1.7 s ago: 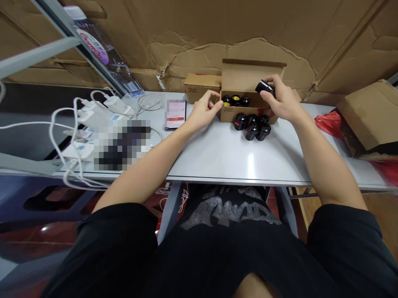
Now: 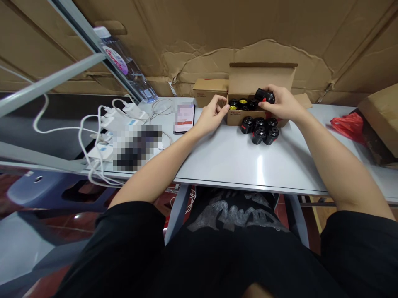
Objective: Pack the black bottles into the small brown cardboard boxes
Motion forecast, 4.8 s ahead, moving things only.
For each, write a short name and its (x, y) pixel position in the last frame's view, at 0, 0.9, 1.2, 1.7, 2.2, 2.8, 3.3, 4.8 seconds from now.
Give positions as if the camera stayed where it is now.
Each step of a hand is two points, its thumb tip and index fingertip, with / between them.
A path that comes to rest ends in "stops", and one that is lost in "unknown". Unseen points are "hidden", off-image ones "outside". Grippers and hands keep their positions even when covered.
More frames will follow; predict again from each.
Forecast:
left hand: (230, 105)/(227, 104) (231, 105)/(226, 104) (231, 105)/(226, 104) (229, 106)/(226, 103) (229, 106)/(226, 103) (230, 106)/(226, 103) (230, 106)/(226, 103) (259, 93)/(261, 87)
right hand: (254, 106)/(256, 96) (253, 109)/(255, 98) (253, 105)/(253, 98) (253, 106)/(256, 98) (254, 101)/(261, 102) (256, 95)/(254, 94) (254, 106)/(255, 97) (252, 111)/(254, 93)

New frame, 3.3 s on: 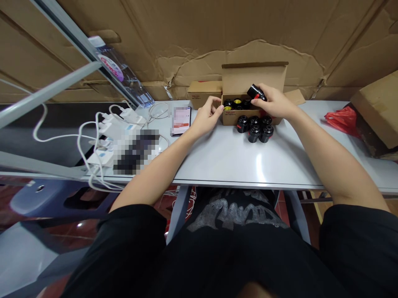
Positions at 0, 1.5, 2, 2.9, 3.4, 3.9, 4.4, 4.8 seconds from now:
black bottle with yellow cap: (257, 94) (253, 94) (250, 103) (249, 107) stops
black bottle with yellow cap: (242, 124) (242, 124) (242, 124) (242, 124) (242, 125) (239, 123) (255, 79) (261, 79)
left hand: (225, 106)/(221, 104) (252, 92)/(254, 86) (247, 108)/(256, 103) (244, 106)/(250, 103) (234, 128)/(242, 122) (235, 129)/(237, 124) (257, 78)/(252, 82) (259, 74)/(253, 84)
right hand: (248, 105)/(249, 96) (247, 110)/(248, 92) (256, 79)/(257, 88) (253, 100)/(254, 107) (253, 100)/(255, 107) (251, 86)/(258, 99) (250, 77)/(253, 88) (246, 79)/(254, 87)

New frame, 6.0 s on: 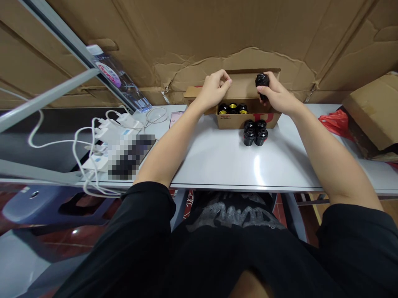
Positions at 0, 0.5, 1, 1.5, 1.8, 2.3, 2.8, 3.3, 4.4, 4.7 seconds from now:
black bottle with yellow cap: (262, 84) (259, 89) (256, 97) (257, 98) (256, 94) (256, 96) (256, 98) (254, 95) stops
left hand: (233, 81)/(228, 85) (217, 106)/(215, 103) (223, 103)/(217, 104) stops
right hand: (250, 86)/(255, 84) (248, 97)/(253, 89) (248, 109)/(250, 96) (247, 108)/(249, 97) (248, 103)/(248, 90) (247, 108)/(248, 96) (248, 110)/(248, 98) (246, 106)/(246, 91) (247, 105)/(247, 92) (248, 102)/(248, 86)

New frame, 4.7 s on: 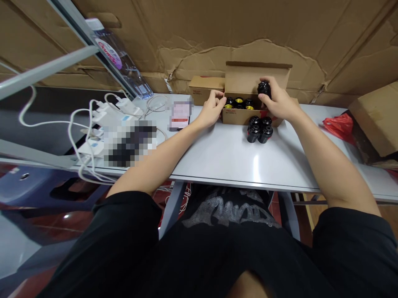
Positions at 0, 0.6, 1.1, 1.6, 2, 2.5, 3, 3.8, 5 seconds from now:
black bottle with yellow cap: (264, 90) (264, 92) (265, 96) (265, 92) (265, 91) (264, 95) (263, 100) (265, 102) (270, 85)
right hand: (255, 98)/(256, 82) (255, 105)/(255, 88) (256, 107)/(255, 94) (255, 103)/(257, 86) (252, 98)/(256, 84) (251, 99)/(256, 91) (257, 108)/(256, 99) (264, 111)/(262, 99) (261, 100)/(260, 79)

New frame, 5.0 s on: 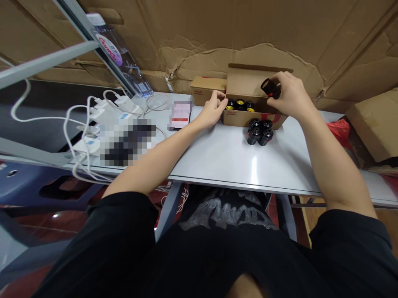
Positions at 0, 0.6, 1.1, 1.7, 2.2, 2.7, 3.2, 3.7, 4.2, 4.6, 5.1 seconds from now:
black bottle with yellow cap: (271, 89) (263, 101) (258, 105) stops
black bottle with yellow cap: (254, 136) (254, 136) (254, 136) (254, 136) (241, 137) (233, 140) (260, 108) (271, 97) (272, 95) (275, 97) (272, 97)
right hand: (262, 103)/(261, 83) (263, 112)/(260, 100) (259, 110)/(259, 105) (259, 102)/(264, 100) (245, 133)/(242, 131) (235, 142)/(234, 141) (255, 113)/(255, 105) (267, 105)/(272, 92) (267, 104)/(267, 95) (269, 103)/(274, 95) (267, 103)/(274, 90)

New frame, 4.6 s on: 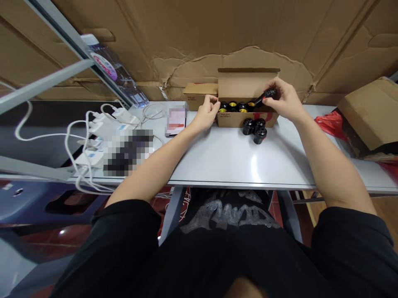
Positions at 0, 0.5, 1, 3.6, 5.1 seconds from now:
black bottle with yellow cap: (266, 96) (263, 96) (261, 98) (264, 98) (256, 109)
right hand: (260, 102)/(264, 94) (258, 102)/(264, 89) (256, 105)/(257, 93) (255, 107)/(255, 94) (255, 110)/(251, 110)

